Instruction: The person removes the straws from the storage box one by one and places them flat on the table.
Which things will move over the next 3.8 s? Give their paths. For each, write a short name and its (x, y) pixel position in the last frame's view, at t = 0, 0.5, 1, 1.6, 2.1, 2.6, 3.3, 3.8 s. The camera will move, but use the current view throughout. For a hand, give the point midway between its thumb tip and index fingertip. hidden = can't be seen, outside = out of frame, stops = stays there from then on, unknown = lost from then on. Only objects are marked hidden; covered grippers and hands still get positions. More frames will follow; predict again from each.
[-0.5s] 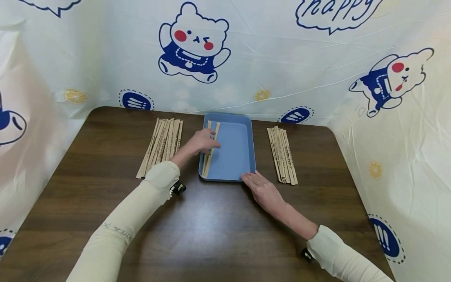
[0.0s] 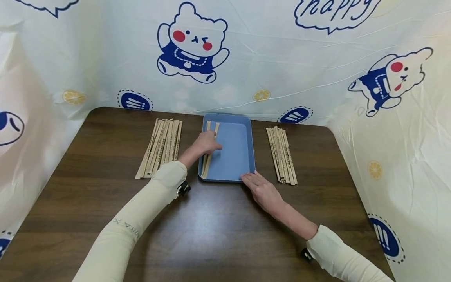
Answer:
paper-wrapped straw: (211, 149) (212, 148) (215, 150) (216, 151) (219, 149) (216, 145) (188, 145) (172, 144)
left hand: (211, 139) (212, 138) (213, 145) (212, 148) (215, 142) (211, 135) (182, 134) (164, 136)

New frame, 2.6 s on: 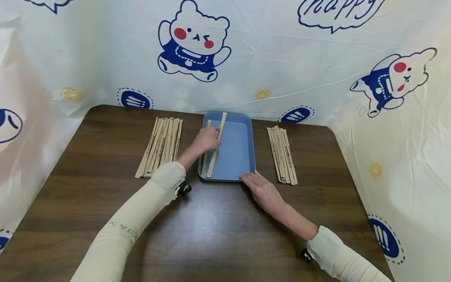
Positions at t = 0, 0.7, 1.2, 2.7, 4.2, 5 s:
paper-wrapped straw: (217, 144) (189, 144) (173, 143) hidden hidden hidden
left hand: (211, 134) (182, 133) (164, 134) (179, 132) (215, 134) (213, 136)

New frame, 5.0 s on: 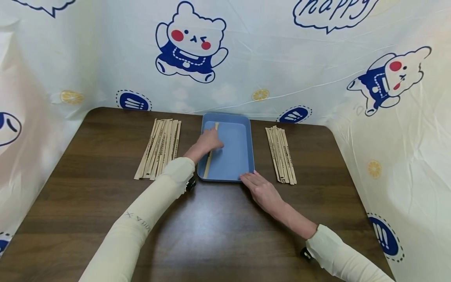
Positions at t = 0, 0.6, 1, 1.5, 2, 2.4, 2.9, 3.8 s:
paper-wrapped straw: (211, 149) (212, 149) (213, 150) (214, 151) (214, 151) (216, 148) (213, 142) (169, 143)
left hand: (211, 137) (210, 145) (210, 145) (209, 146) (209, 147) (209, 146) (206, 134) (161, 136)

